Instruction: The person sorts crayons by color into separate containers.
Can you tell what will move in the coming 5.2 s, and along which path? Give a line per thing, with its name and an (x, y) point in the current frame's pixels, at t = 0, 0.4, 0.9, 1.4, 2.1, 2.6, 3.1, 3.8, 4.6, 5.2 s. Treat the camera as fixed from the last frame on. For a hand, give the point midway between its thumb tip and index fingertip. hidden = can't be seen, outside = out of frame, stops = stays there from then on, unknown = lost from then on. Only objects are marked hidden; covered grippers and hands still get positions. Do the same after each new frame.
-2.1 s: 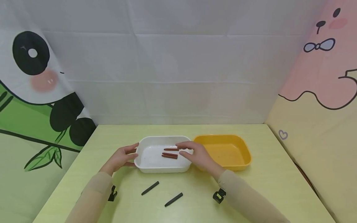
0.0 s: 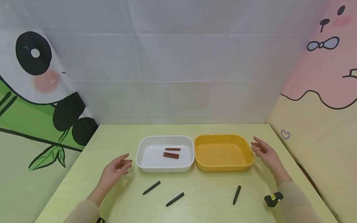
black crayon: (152, 188) (152, 188) (152, 188) (152, 188) (153, 187) (153, 186) (163, 181) (192, 170) (210, 151) (215, 145)
left hand: (126, 158) (131, 165) (146, 177) (151, 183) (152, 185) (153, 185) (162, 180) (191, 169) (209, 151) (213, 145)
right hand: (247, 141) (243, 143) (241, 146) stops

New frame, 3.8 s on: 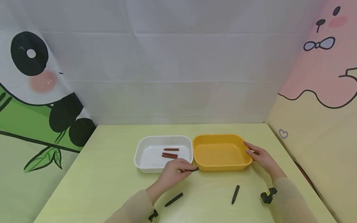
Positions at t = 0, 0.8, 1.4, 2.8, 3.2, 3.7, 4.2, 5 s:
black crayon: (190, 170) (208, 152) (213, 145) hidden (205, 149) stops
left hand: (189, 170) (207, 151) (211, 145) (206, 142) (201, 151) (185, 166) (172, 183) (171, 198)

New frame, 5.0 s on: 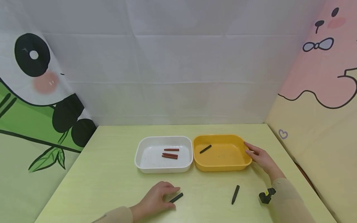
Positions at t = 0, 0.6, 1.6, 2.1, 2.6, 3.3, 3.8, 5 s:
black crayon: (176, 199) (174, 197) (185, 182) (193, 169) (204, 153) (212, 145) (213, 143) (211, 158)
left hand: (173, 196) (173, 197) (182, 182) (191, 169) (202, 153) (209, 145) stops

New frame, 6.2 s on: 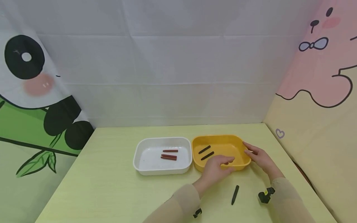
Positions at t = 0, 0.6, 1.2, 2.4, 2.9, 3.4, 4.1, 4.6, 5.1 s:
black crayon: (235, 195) (235, 195) (235, 195) (232, 212) (234, 211) (241, 205) (232, 174) (217, 148) (208, 145)
left hand: (230, 163) (237, 185) (235, 203) (229, 209) (230, 208) (236, 202) (229, 173) (213, 148) (203, 145)
right hand: (238, 146) (238, 146) (239, 156) (240, 156) (240, 156) (240, 156) (240, 156) (240, 149) (239, 150)

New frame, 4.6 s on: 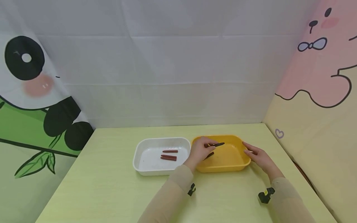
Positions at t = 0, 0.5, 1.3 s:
black crayon: (215, 145) (207, 143) (203, 154)
left hand: (211, 145) (202, 143) (199, 142)

